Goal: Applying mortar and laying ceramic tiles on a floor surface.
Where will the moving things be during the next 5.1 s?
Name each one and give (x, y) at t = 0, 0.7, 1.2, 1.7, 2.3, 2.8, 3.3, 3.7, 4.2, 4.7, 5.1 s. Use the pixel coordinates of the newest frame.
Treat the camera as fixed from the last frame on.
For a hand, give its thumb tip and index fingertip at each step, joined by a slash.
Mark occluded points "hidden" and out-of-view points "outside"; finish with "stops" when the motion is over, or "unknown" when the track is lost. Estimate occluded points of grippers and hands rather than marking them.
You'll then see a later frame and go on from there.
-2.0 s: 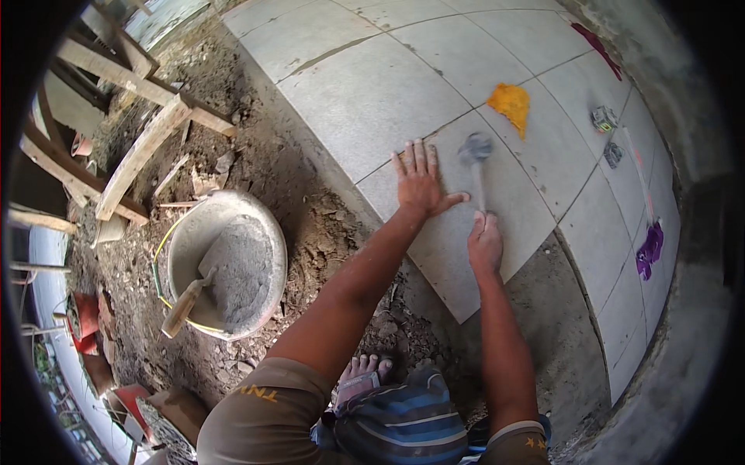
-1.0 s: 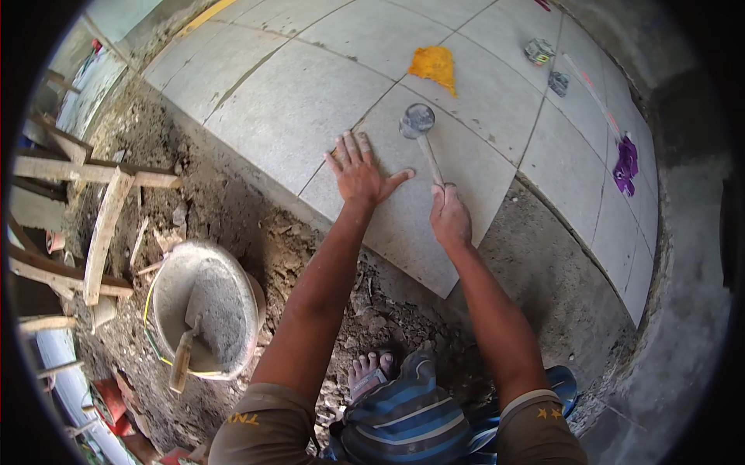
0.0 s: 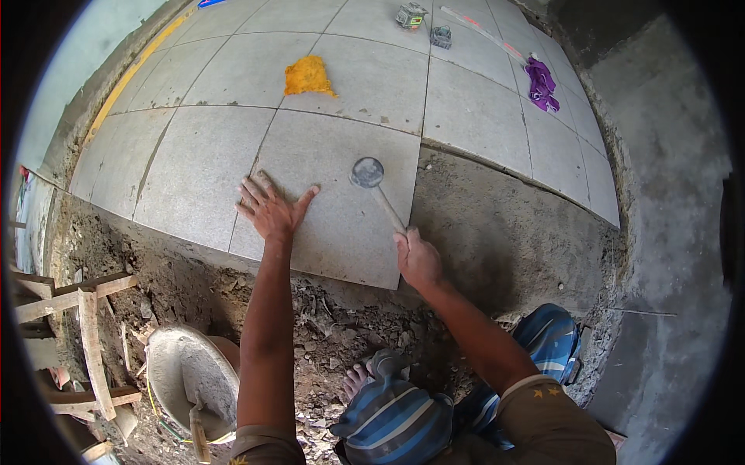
rubber mallet with wooden handle: (376, 189) (396, 173) (381, 148) (320, 175) (293, 174) (326, 158) (397, 211) (405, 202) (400, 216) (386, 210) (386, 213)
right hand: (396, 240)/(406, 239) (409, 224)/(417, 230) (400, 207)/(404, 209) (352, 213)/(363, 212) (326, 208)/(340, 208) (357, 209)/(365, 211) (416, 260)/(424, 265) (418, 257)/(425, 260) (423, 256)/(428, 256) (409, 252)/(414, 250) (409, 255)/(415, 254)

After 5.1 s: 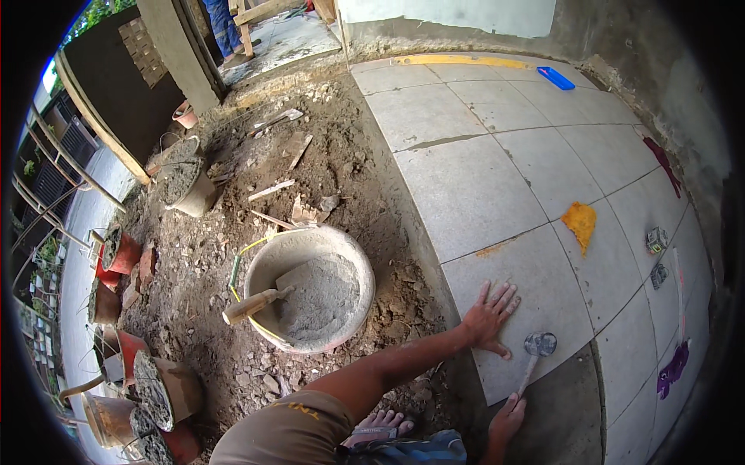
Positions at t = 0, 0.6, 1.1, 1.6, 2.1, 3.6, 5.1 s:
rubber mallet with wooden handle: (534, 358) (531, 354) (551, 332) (538, 283) (571, 263) (570, 262) (554, 339)
left hand: (506, 358)/(518, 297) (507, 349)/(515, 290) (511, 320)/(501, 259) (512, 321)/(502, 260) (517, 311)/(503, 250) (514, 307)/(501, 248) unknown
right hand: (515, 396)/(514, 399) (512, 394)/(508, 401) (526, 379)/(521, 383) (527, 326)/(526, 336) (551, 305)/(546, 313) (547, 309)/(544, 317) (533, 381)/(530, 386)

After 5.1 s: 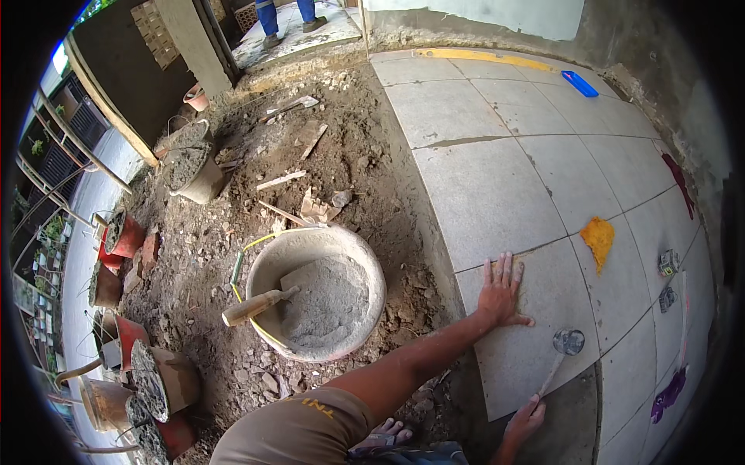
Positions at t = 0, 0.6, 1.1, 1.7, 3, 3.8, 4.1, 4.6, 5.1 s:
rubber mallet with wooden handle: (561, 356) (563, 318) (567, 326) (557, 332) (555, 314) (550, 313) (552, 319) (551, 317) (555, 291)
right hand: (536, 397)/(532, 401) (542, 360)/(538, 369) (538, 373)/(533, 379) (536, 377)/(534, 379) (539, 358)/(536, 366) (531, 356)/(532, 362) (535, 361)/(533, 367) (532, 359)/(530, 368) (534, 338)/(530, 345)

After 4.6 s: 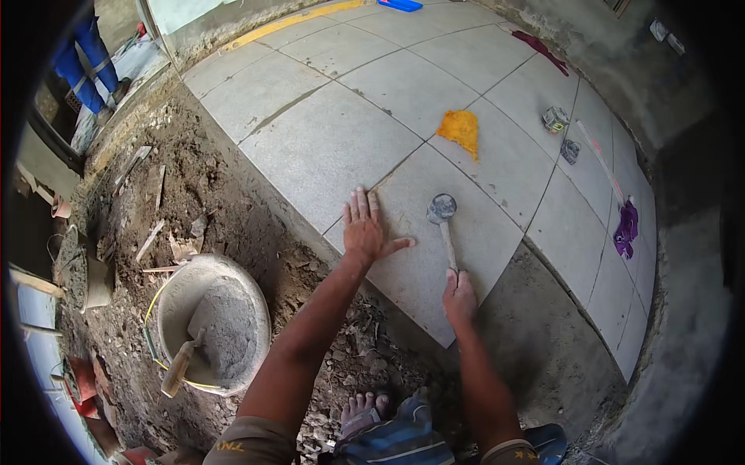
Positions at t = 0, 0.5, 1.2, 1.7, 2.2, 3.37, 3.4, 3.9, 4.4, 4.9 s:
rubber mallet with wooden handle: (445, 224) (430, 200) (433, 199) (468, 202) (456, 201) (468, 245) (469, 246) (456, 240) (455, 237) (469, 244)
right hand: (449, 272)/(455, 280) (435, 254)/(438, 261) (438, 249)/(439, 259) (469, 257)/(469, 265) (456, 252)/(456, 262) (466, 300)/(470, 306) (467, 299)/(471, 304) (479, 285)/(489, 280) (478, 285)/(487, 289) (485, 295)/(496, 301)

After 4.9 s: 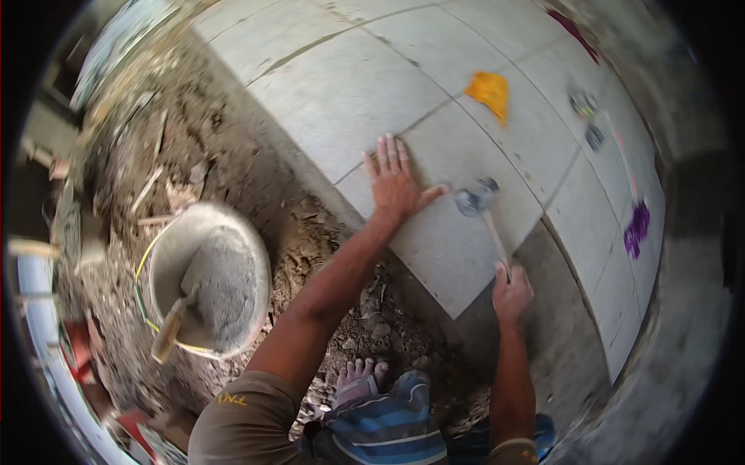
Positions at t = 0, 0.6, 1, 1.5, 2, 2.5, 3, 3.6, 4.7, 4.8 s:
rubber mallet with wooden handle: (484, 213) (466, 198) (470, 165) (480, 194) (478, 303) (466, 300) (489, 291) (466, 310) (476, 235) (466, 229)
left hand: (444, 189)/(398, 139) (426, 187)/(375, 149) (442, 251)/(424, 177) (446, 250)/(428, 178) unknown
right hand: (496, 268)/(506, 275) (479, 248)/(491, 257) (477, 220)/(484, 228) (491, 243)/(499, 242) (471, 346)/(470, 358) (468, 338)/(469, 348) (481, 325)/(481, 337) (468, 341)/(471, 347) (475, 288)/(476, 291) (470, 284)/(472, 287)

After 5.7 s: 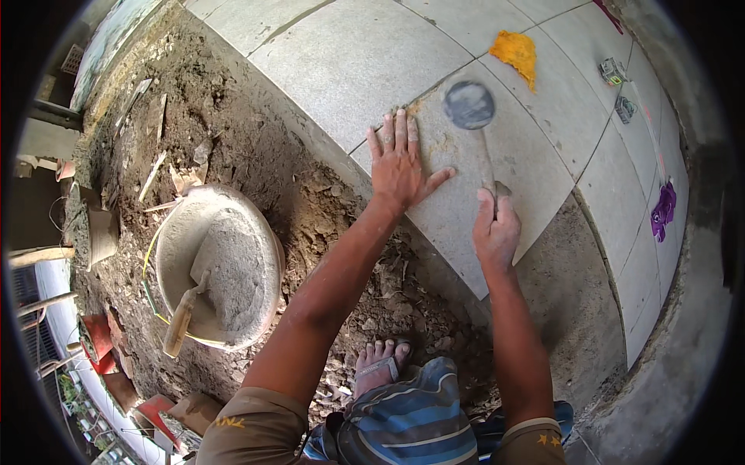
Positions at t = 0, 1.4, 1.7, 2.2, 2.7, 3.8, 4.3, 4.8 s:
rubber mallet with wooden handle: (477, 130) (494, 180) (473, 168) (465, 168) (460, 174) (444, 165) (505, 138) (501, 116)
left hand: (454, 171)/(411, 115) (451, 201)/(406, 131) (420, 225)/(379, 142) (421, 224)/(378, 140) (422, 221)/(379, 142) (450, 235)/(410, 155) (478, 205)/(463, 130) (476, 195)/(459, 122)
right hand: (482, 194)/(485, 195) (507, 243)/(512, 249) (495, 236)/(500, 239) (496, 233)/(504, 229) (476, 231)/(480, 225) (469, 221)/(477, 222) (512, 199)/(511, 206) (501, 164)/(497, 176)

